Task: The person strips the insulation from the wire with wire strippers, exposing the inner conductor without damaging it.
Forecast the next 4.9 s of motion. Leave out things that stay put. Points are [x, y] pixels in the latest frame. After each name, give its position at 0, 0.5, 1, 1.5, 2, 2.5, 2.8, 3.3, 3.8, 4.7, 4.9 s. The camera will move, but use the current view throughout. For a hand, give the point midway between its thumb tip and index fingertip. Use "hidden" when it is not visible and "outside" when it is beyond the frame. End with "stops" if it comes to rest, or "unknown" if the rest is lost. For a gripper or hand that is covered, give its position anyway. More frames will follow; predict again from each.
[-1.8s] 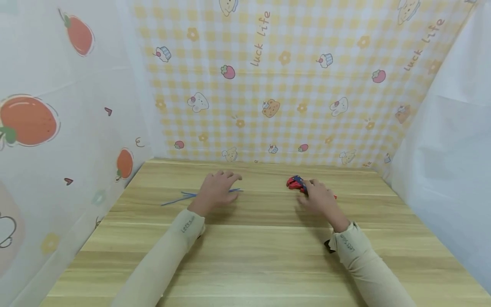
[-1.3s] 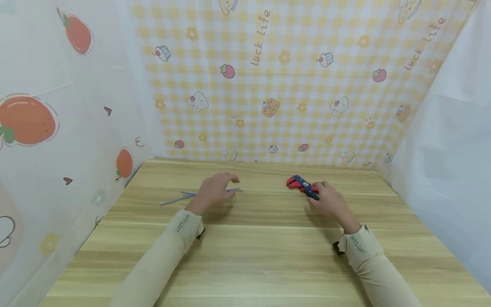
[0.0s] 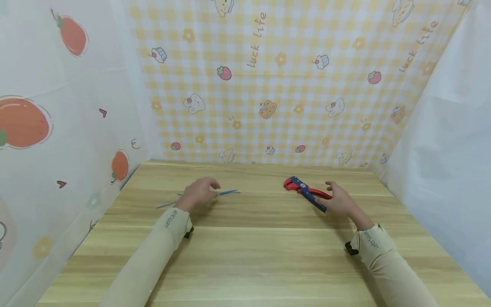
left hand: [215, 192] [213, 194] [210, 197] [210, 198] [208, 198] [208, 199] [208, 198] [212, 197] [214, 198] [222, 198] [224, 197]

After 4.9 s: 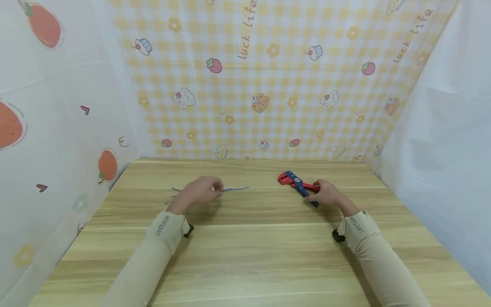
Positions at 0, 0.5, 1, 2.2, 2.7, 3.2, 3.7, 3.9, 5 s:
red and blue wire stripper: [299, 183] [299, 184] [298, 184] [299, 180] [294, 180] [289, 179] [287, 178] [290, 178] [300, 176]
right hand: [308, 192] [307, 193] [306, 193] [307, 189] [302, 189] [298, 190] [293, 190] [292, 190] [295, 185]

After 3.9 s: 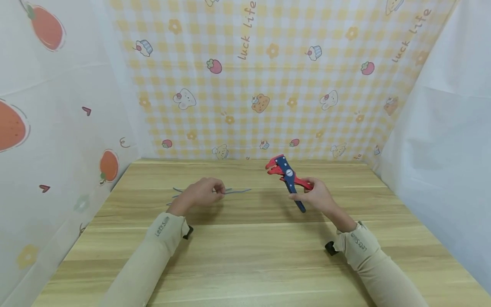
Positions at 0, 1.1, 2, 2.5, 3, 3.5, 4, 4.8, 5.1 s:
red and blue wire stripper: [290, 177] [300, 176] [299, 174] [296, 176] [292, 177] [286, 179] [283, 181] [281, 185] [279, 186]
long blue wire: [221, 192] [221, 193] [222, 191] [222, 190] [221, 190] [220, 189] [221, 187] [223, 182] [223, 182]
left hand: [219, 197] [220, 198] [221, 195] [221, 195] [220, 194] [220, 193] [221, 190] [224, 186] [224, 185]
right hand: [293, 189] [295, 184] [293, 179] [288, 185] [283, 187] [278, 191] [276, 195] [273, 201] [272, 202]

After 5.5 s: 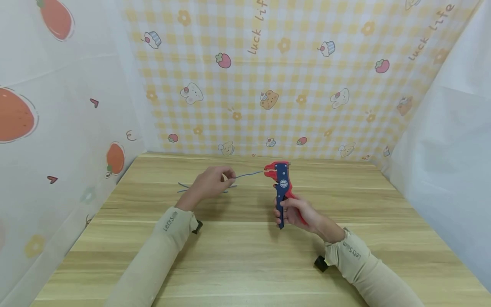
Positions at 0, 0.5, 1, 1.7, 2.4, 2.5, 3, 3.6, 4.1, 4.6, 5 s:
right hand: [277, 205] [275, 208] [275, 209] [276, 210] [276, 211] [275, 211] [276, 214] stops

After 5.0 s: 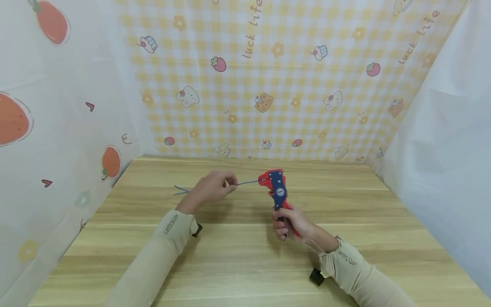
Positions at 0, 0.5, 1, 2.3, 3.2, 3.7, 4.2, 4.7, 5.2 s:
red and blue wire stripper: [280, 197] [280, 196] [279, 197] [282, 196] [304, 186] [296, 190] [292, 193] [289, 195] [288, 196]
long blue wire: [233, 185] [234, 185] [231, 186] [220, 185] [213, 185] [215, 189] [216, 192] [215, 200] [211, 203]
left hand: [233, 189] [233, 188] [230, 188] [218, 188] [214, 188] [214, 192] [217, 197] [217, 203] [218, 207]
right hand: [273, 216] [273, 215] [273, 216] [278, 212] [296, 205] [288, 208] [284, 212] [282, 213] [280, 214]

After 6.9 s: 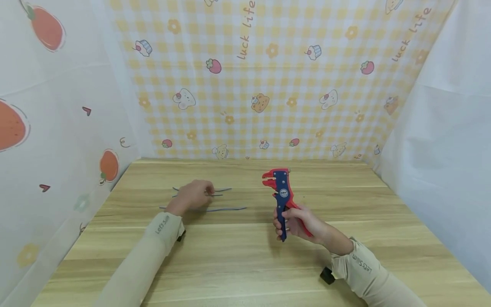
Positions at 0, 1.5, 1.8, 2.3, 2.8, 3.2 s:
pair of short blue wires: [204, 194] [206, 194] [207, 193] [210, 194] [219, 195] [228, 193]
left hand: [210, 198] [209, 197] [211, 198] [217, 198] [225, 197] [233, 195]

